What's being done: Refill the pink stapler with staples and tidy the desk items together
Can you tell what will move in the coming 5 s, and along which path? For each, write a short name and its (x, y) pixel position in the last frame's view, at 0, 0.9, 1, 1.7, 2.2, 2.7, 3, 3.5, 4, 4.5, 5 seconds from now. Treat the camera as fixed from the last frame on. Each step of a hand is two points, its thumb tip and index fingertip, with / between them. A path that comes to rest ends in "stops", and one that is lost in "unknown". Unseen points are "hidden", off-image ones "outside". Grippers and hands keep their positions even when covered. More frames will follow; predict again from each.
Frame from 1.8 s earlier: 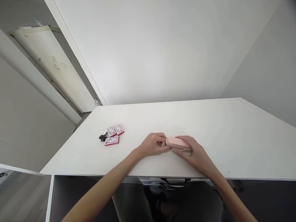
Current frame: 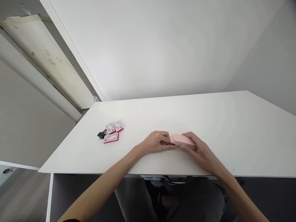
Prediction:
pink stapler: (182, 142) (184, 140) (185, 140) (190, 135) (188, 133) stops
red and white staple box: (111, 138) (111, 138) (111, 138) (111, 138) (111, 138) (111, 138) (111, 138) (111, 138) (110, 139) (125, 145) (129, 135)
left hand: (177, 149)/(172, 150) (179, 150)/(178, 144) (179, 151)/(177, 144) (175, 144)/(173, 138) (171, 138)/(170, 133) (171, 138)/(170, 132) (172, 139)/(170, 132) (165, 146)/(163, 129) (112, 145)/(110, 138) (122, 158)/(128, 144) (124, 142)/(128, 132)
right hand: (182, 143)/(181, 141) (185, 141)/(182, 136) (185, 141)/(182, 136) (196, 133)/(194, 129) (199, 131)/(204, 124) (203, 133)/(214, 124) (202, 133)/(210, 124) (202, 135)/(210, 125) (205, 136)/(210, 128) (216, 142)/(220, 132) (173, 156)/(167, 157)

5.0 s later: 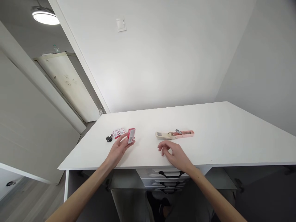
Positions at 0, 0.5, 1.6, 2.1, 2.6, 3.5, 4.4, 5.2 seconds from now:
red and white staple box: (131, 136) (143, 146) (147, 143) (147, 143) (148, 144) (148, 145) (148, 144) (127, 141)
left hand: (128, 138)/(131, 134) (142, 149)/(139, 138) (141, 146)/(143, 141) (140, 146)/(143, 142) (142, 147)/(143, 144) (142, 147)/(142, 145) (140, 144)/(142, 149) (123, 139)/(122, 145)
right hand: (164, 149)/(159, 150) (154, 148)/(149, 145) (156, 145)/(155, 149) (155, 145)/(154, 149) (154, 145)/(155, 147) (154, 145)/(155, 147) (154, 145)/(155, 137) (152, 148)/(151, 144)

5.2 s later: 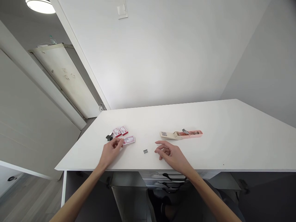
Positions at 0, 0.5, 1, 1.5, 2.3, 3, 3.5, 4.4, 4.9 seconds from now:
pink stapler: (181, 134) (181, 134) (181, 134) (181, 134) (181, 134) (179, 132) (178, 132) (179, 132) (168, 134)
red and white staple box: (129, 141) (123, 137) stops
small strip of staples: (145, 151) (145, 151) (147, 150) (159, 146) (189, 128) (184, 126) hidden hidden hidden
left hand: (124, 139)/(123, 145) (127, 150)/(129, 139) (137, 152)/(140, 146) (158, 144)/(156, 149) (161, 138)/(163, 133) (161, 137)/(163, 135) (162, 137)/(164, 136) (162, 138)/(163, 130) (163, 140)/(163, 131)
right hand: (157, 149)/(155, 145) (151, 153)/(148, 150) (146, 146)/(146, 149) (158, 142)/(158, 149) (190, 128)/(187, 129) (186, 126)/(184, 127) (184, 127)/(181, 130) (184, 127)/(184, 123) (167, 133)/(166, 132)

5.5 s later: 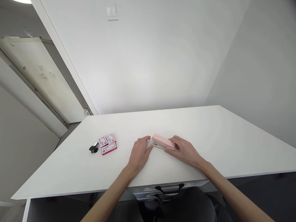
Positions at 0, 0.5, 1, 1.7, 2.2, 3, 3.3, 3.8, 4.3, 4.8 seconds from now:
red and white staple box: (109, 148) (109, 148) (109, 149) (134, 153) (144, 147) (155, 158) (155, 153) (158, 150) stops
left hand: (151, 146)/(151, 138) (140, 150)/(145, 141) (111, 159)/(110, 149) (134, 160)/(133, 154) (146, 149)/(147, 143) (158, 168)/(159, 148) (160, 163)/(156, 145) (162, 158)/(157, 143) (160, 158)/(156, 143) (160, 156)/(157, 144)
right hand: (167, 148)/(168, 146) (164, 159)/(165, 153) (163, 154)/(164, 150) (165, 150)/(165, 151) (166, 149)/(165, 150) (165, 150)/(165, 150) (164, 152)/(165, 150) (168, 146)/(166, 150) (171, 144)/(169, 148) (170, 143)/(170, 149)

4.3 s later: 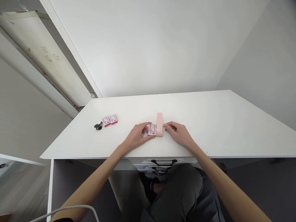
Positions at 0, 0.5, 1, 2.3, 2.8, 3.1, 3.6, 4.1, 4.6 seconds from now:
red and white staple box: (113, 119) (113, 119) (113, 119) (146, 126) (155, 125) (155, 128) (154, 132) stops
red and white staple box: (106, 121) (106, 121) (106, 121) (138, 127) (147, 124) (154, 125) stops
left hand: (154, 137)/(152, 124) (154, 135)/(153, 125) (138, 130)/(136, 123) (147, 134)/(146, 119) (157, 131)/(157, 112) (163, 135)/(162, 114) (150, 124)/(147, 119) (117, 123)/(115, 117) (104, 127)/(103, 124)

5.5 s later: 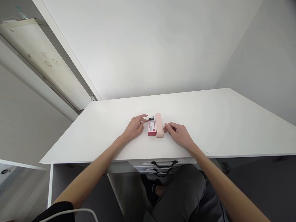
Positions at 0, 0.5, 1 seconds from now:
left hand: (142, 124)/(147, 117) (150, 116)/(152, 116) (150, 116)/(156, 116)
right hand: (165, 124)/(165, 132) (166, 123)/(165, 132) (176, 121)/(173, 125)

